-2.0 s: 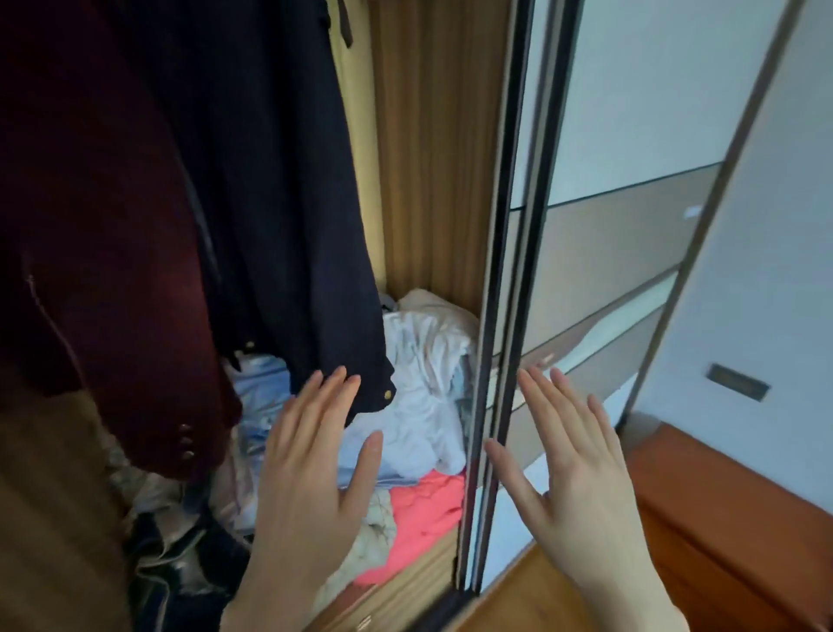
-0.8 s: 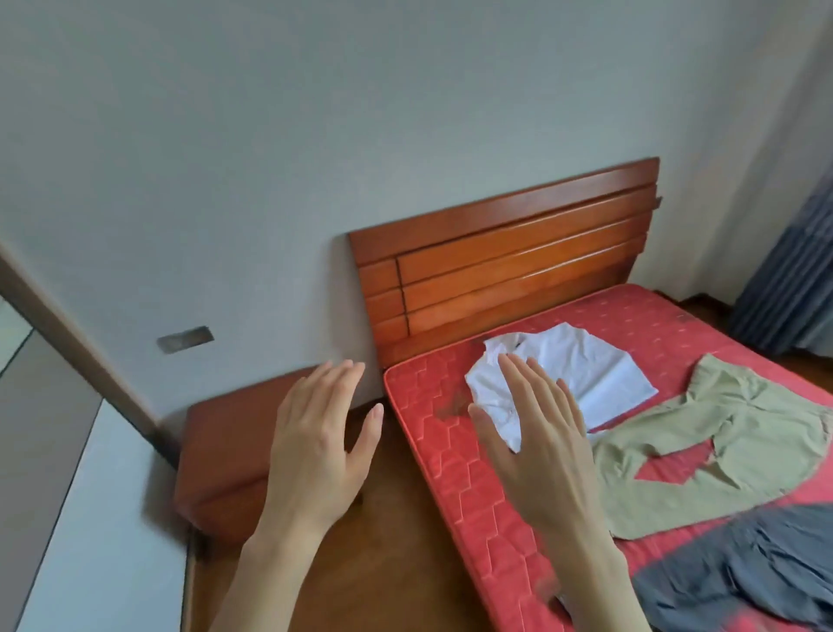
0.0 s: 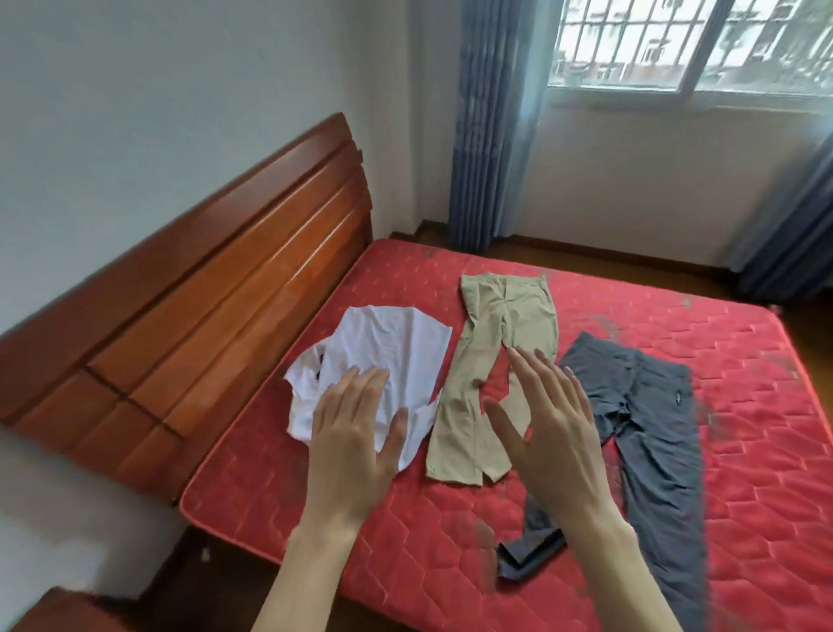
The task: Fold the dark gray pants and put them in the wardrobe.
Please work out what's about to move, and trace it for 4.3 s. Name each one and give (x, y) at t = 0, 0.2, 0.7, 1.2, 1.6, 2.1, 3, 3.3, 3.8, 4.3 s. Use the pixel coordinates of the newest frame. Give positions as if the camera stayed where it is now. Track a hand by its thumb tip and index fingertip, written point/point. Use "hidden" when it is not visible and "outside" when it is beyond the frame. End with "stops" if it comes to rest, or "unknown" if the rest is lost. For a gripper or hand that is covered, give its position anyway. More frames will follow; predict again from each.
dark gray pants: (631, 437) (631, 437) (631, 437) (631, 437) (631, 437) (631, 437) (631, 437) (649, 383) (753, 315) outside
left hand: (402, 410)/(384, 374) (457, 376)/(442, 347) (636, 350)/(626, 321) (668, 324)/(657, 307) (629, 334)/(624, 324) (608, 364)/(605, 357) (586, 371)/(586, 368) (607, 365)/(606, 359) (658, 319)/(657, 318) (737, 314)/(734, 321)
right hand: (492, 399)/(514, 352) (540, 375)/(570, 334) (730, 371)/(765, 341) (783, 347)/(804, 330) (718, 359)/(729, 348) (673, 387)/(689, 380) (677, 389)/(677, 397) (686, 388)/(686, 383) (796, 347)/(791, 339) outside

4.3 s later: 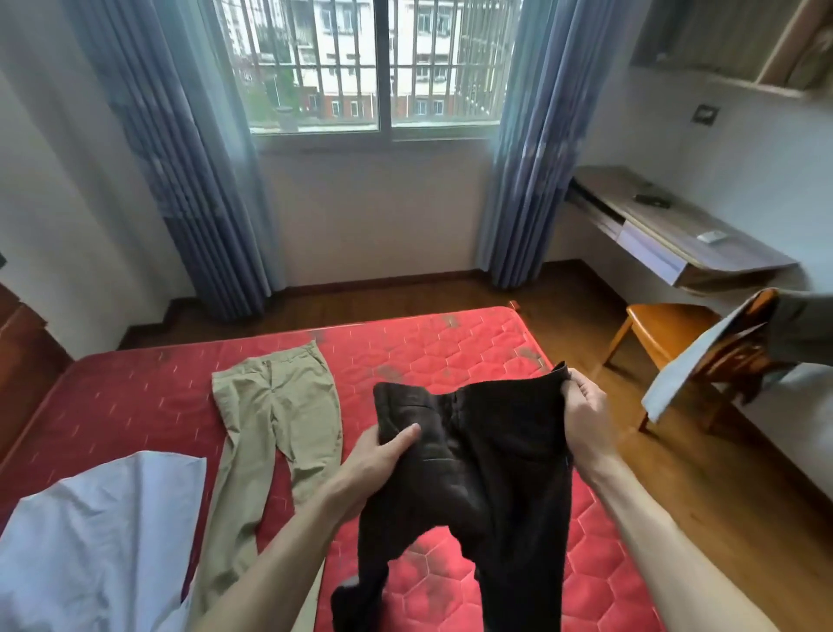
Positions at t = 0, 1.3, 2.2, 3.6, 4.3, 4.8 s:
dark gray pants: (475, 515) (588, 390) (592, 438) (633, 474) (669, 437) (515, 389)
left hand: (419, 430)/(422, 434) (515, 303)/(525, 324) (529, 265)/(539, 263) (510, 218)/(499, 215) (613, 304)/(574, 285) (457, 282)/(440, 265)
right hand: (563, 384)/(551, 398) (639, 289)/(631, 303) (642, 298)/(677, 260) (657, 233)/(649, 221) (716, 262)/(667, 270) (539, 258)/(543, 250)

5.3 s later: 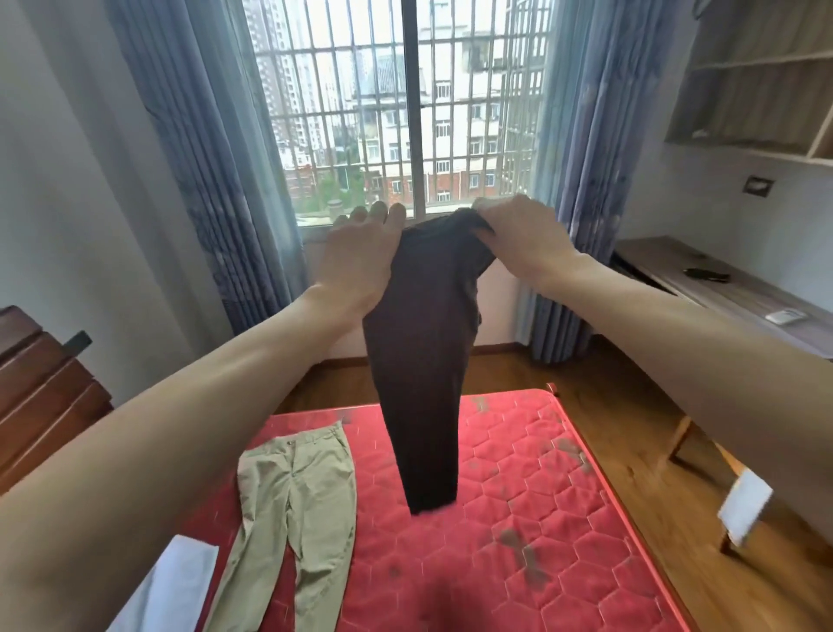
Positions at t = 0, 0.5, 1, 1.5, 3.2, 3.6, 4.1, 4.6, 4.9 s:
dark gray pants: (422, 345) (457, 493) outside outside outside outside outside outside outside
left hand: (371, 246)/(383, 223) (409, 547)/(416, 536) outside outside outside outside outside outside outside
right hand: (480, 219)/(483, 226) (523, 532)/(514, 541) outside outside outside outside outside outside outside

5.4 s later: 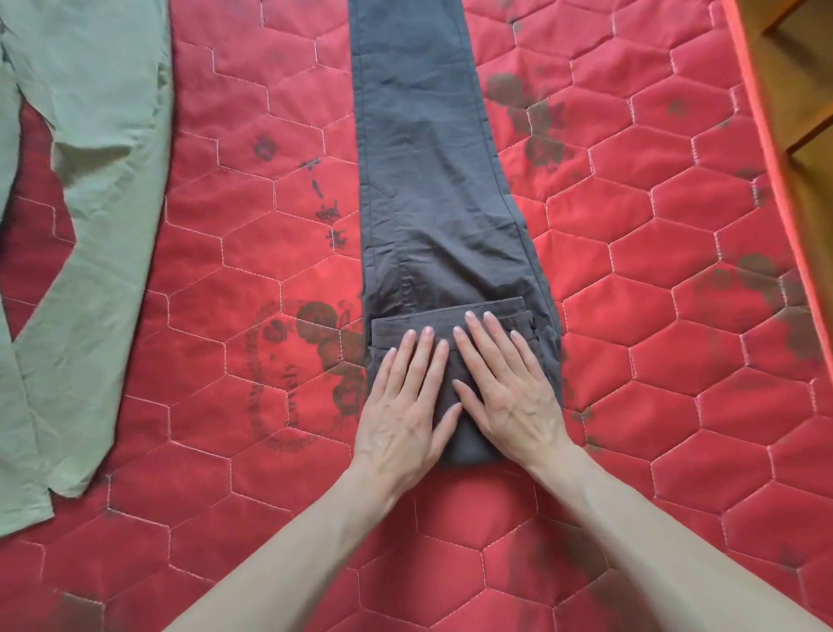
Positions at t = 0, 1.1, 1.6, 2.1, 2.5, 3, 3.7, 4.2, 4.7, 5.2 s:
dark gray pants: (445, 261) (445, 269) (459, 318) (450, 340) (445, 327) (446, 327) (449, 325) (445, 354) (449, 372) (425, 313)
left hand: (455, 402)/(437, 345) (379, 401)/(400, 329) (376, 460)/(414, 404) (347, 369)/(376, 373) (386, 374)/(370, 357) (437, 374)/(426, 321) (425, 419)/(435, 382) (392, 449)/(430, 403) (381, 393)/(371, 385) (363, 318)/(347, 311)
right hand: (461, 375)/(468, 327) (550, 377)/(506, 343) (551, 422)/(525, 395) (535, 359)/(541, 369) (540, 320)/(549, 365) (480, 373)/(487, 323) (501, 436)/(496, 353) (539, 434)/(529, 397) (535, 359)/(558, 346) (493, 281)/(509, 289)

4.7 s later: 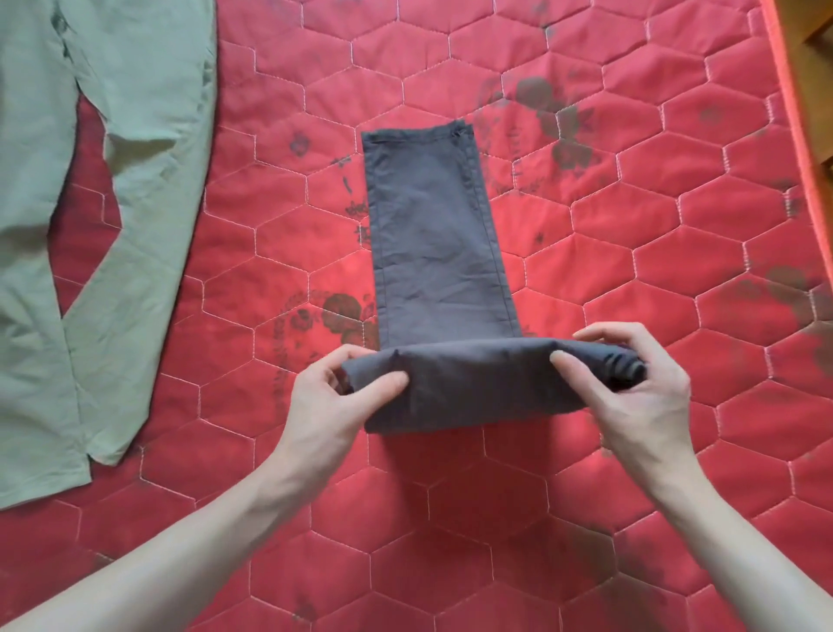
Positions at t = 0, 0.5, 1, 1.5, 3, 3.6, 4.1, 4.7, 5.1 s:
dark gray pants: (469, 365) (447, 309) (446, 303) (447, 302) (442, 357) (435, 302) (438, 307) (434, 323) (427, 372)
left hand: (402, 382)/(393, 373) (386, 311)/(371, 303) (374, 327)/(368, 284) (425, 351)/(419, 296) (371, 368)/(359, 357) (377, 293)/(359, 269) (408, 282)/(393, 285) (385, 288)/(393, 293) (272, 307)/(364, 319)
right hand: (554, 356)/(577, 345) (514, 281)/(529, 290) (499, 287)/(537, 240) (467, 323)/(484, 262) (522, 372)/(549, 310) (490, 275)/(512, 290) (494, 286)/(522, 287) (481, 302)/(471, 292) (547, 332)/(516, 289)

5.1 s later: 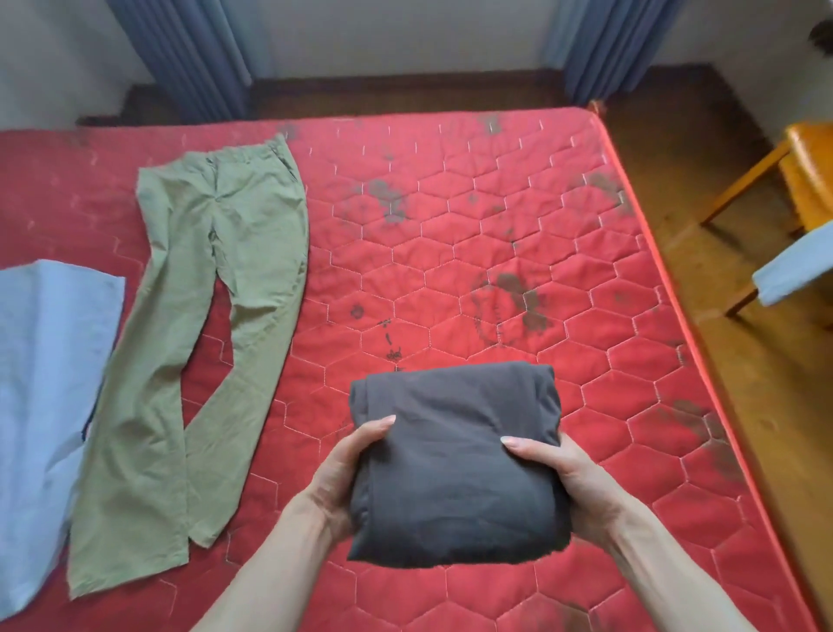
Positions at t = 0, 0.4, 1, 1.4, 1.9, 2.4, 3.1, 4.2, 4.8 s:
dark gray pants: (458, 465) (496, 530) hidden hidden hidden hidden hidden hidden hidden
left hand: (409, 439)/(429, 440) (422, 505)/(450, 509) unknown
right hand: (507, 448)/(496, 424) (566, 487)/(564, 448) unknown

